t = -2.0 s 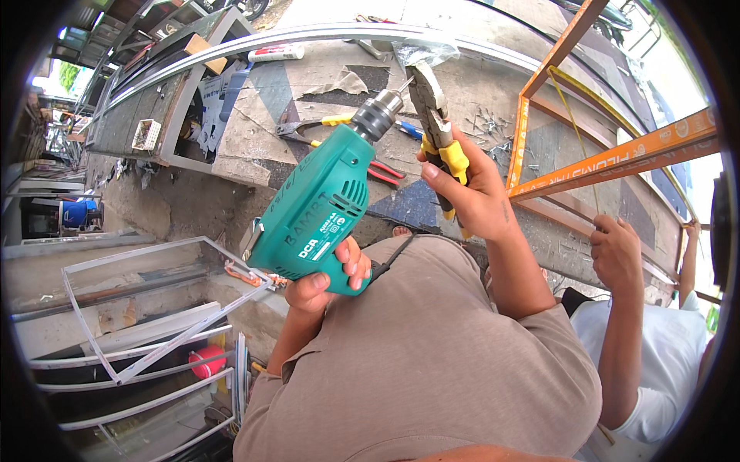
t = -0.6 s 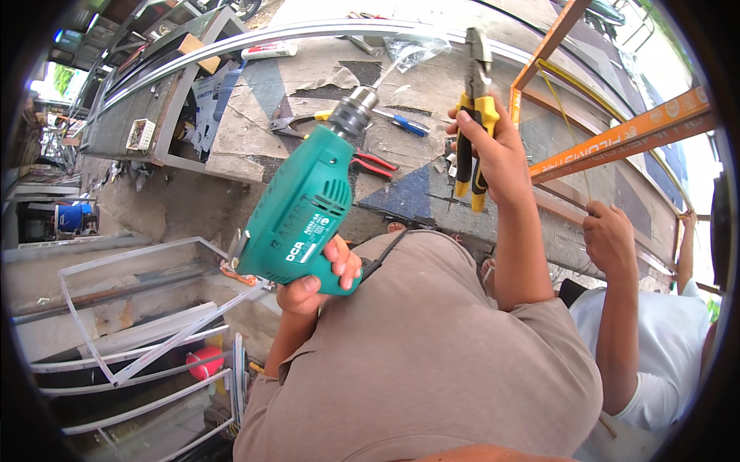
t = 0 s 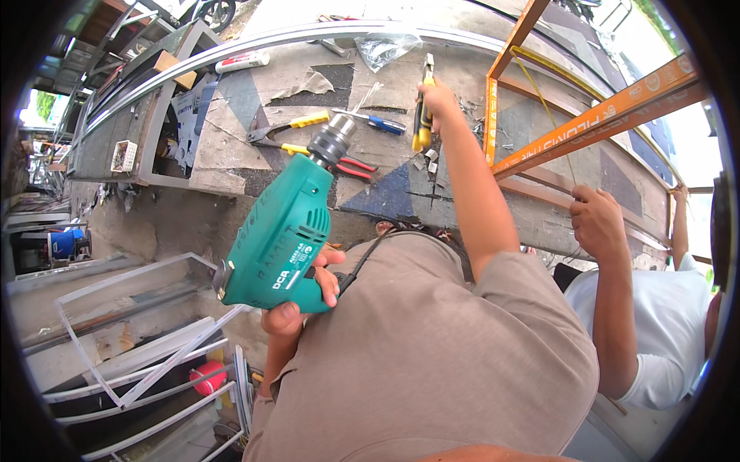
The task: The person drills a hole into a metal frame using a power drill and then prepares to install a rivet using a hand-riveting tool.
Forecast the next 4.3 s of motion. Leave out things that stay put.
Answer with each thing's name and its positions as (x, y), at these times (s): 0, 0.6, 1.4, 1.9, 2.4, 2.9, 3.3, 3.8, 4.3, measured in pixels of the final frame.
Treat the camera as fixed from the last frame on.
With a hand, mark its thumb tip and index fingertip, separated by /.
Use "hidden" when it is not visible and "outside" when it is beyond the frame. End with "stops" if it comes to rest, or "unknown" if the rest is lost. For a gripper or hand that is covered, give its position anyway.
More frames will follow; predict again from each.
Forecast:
green electric drill: (283, 237) (293, 235) (309, 184) (384, 149) (335, 186) (330, 199) (354, 199) (363, 196) (363, 200)
yellow and black combination pliers: (424, 104) (419, 74) stops
left hand: (290, 311)/(320, 249) (298, 307)/(325, 249) (296, 264)/(339, 214) (359, 238)/(376, 187) (331, 82)/(361, 103) (301, 86)/(316, 113) (323, 81)/(342, 108) (347, 89)/(347, 112) (350, 85)/(346, 119)
right hand: (417, 86)/(417, 84) (382, 91)/(376, 81) (453, 104)/(469, 59) (328, 212)/(422, 139) (329, 252)/(383, 152) (339, 253)/(350, 200) (354, 253)/(369, 202) (359, 246)/(379, 193) (361, 246)/(384, 204)

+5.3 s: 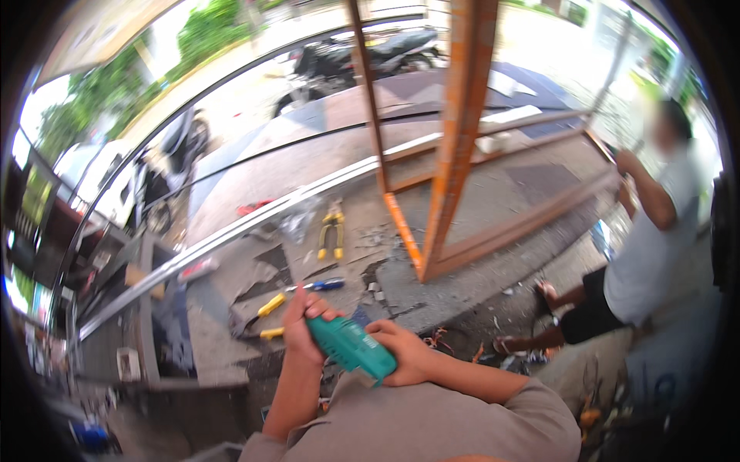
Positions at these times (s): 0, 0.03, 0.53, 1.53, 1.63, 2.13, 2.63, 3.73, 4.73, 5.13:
green electric drill: (349, 345) (353, 343) (372, 347) (386, 444) (396, 444) (463, 389) (488, 350) (514, 333) (490, 342) (495, 337)
left hand: (294, 284)/(305, 307) (299, 282)/(310, 305) (308, 291)/(323, 313) (307, 420)/(330, 436) (316, 422)/(338, 437) (386, 358)/(406, 377) (418, 327)/(442, 330) (455, 302)/(469, 317) (427, 316)/(443, 332) (432, 310)/(450, 329)
right hand: (373, 376)/(362, 343) (378, 375)/(365, 342) (396, 374)/(387, 351) (424, 454)/(409, 438) (432, 454)/(417, 439) (490, 401)/(480, 385) (517, 364)/(509, 346) (536, 350)/(527, 331) (516, 350)/(500, 334) (521, 346)/(505, 328)

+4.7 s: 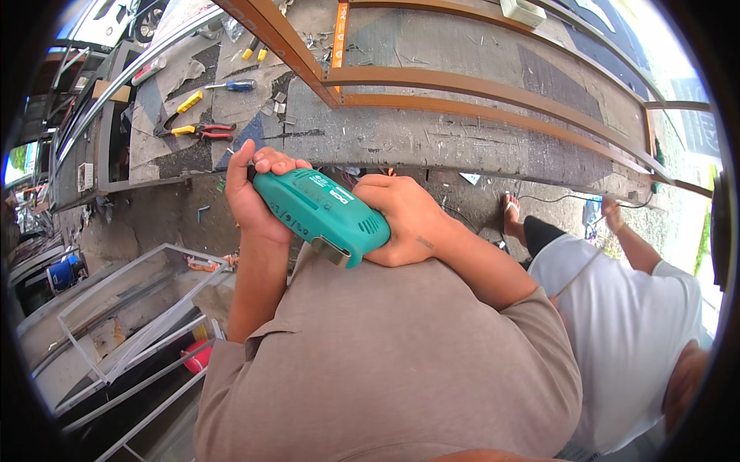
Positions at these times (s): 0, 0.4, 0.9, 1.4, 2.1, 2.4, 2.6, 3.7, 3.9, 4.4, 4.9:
green electric drill: (320, 211) (329, 208) (316, 206) (330, 173) (371, 192) (374, 195) (378, 193) (381, 182) (372, 202) (367, 207) (378, 207)
left hand: (244, 142)/(252, 170) (255, 136)/(261, 169) (241, 134)/(246, 163) (240, 141)/(241, 139) (313, 70)/(298, 64) (315, 72)/(302, 67) (312, 67)/(299, 65) (290, 111)/(342, 115) (296, 114)/(312, 129) (263, 126)/(296, 152) (285, 125)/(319, 136)
right hand: (364, 244)/(349, 209) (368, 243)/(356, 205) (351, 241)/(344, 202) (362, 213)/(352, 186) (394, 230)/(387, 205) (399, 231)/(393, 207) (400, 230)/(396, 206) (407, 236)/(402, 206) (397, 243)/(393, 212) (394, 243)/(384, 207) (403, 242)/(395, 213)

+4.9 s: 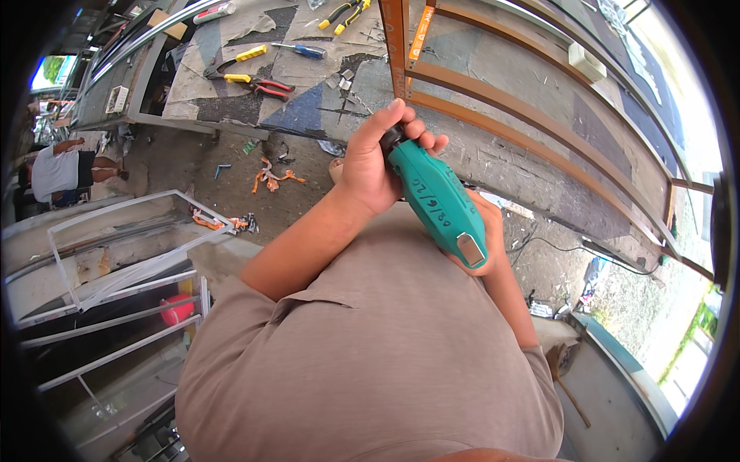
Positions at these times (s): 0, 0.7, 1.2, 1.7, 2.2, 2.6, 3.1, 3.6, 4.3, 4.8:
green electric drill: (436, 199) (427, 193) (435, 196) (505, 81) (484, 70) (480, 70) (474, 68) (478, 61) (471, 44) (469, 44)
left hand: (377, 93)/(404, 115) (328, 103)/(346, 99) (295, 85)/(306, 90) outside outside outside outside outside outside outside
right hand: (443, 240)/(443, 211) (441, 247)/(443, 214) (449, 242)/(449, 212) (515, 135)/(496, 119) (489, 112)/(479, 101) (481, 117)/(475, 111) (477, 112)/(470, 111) (484, 104)/(477, 107) (492, 82)/(495, 99) (485, 81)/(491, 99)

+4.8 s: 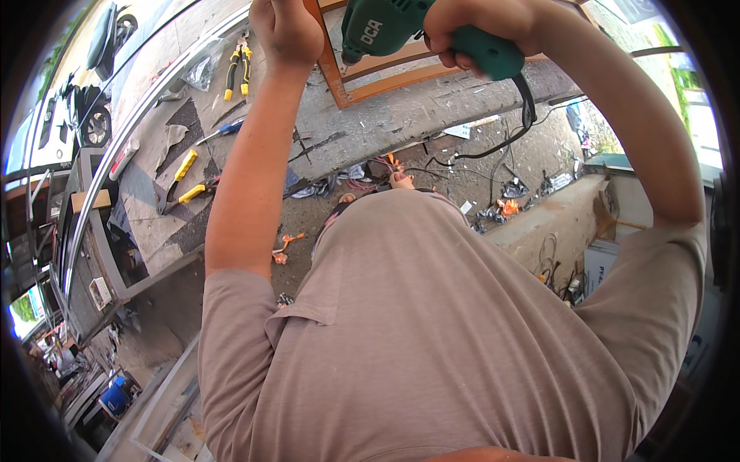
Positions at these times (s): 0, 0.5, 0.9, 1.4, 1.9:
green electric drill: (395, 21) (395, 28) (396, 30) (397, 37) (405, 39)
right hand: (431, 42)/(442, 53) (432, 48)/(445, 62) (443, 58)/(459, 75) (441, 71)/(456, 85) (445, 71)/(431, 73)

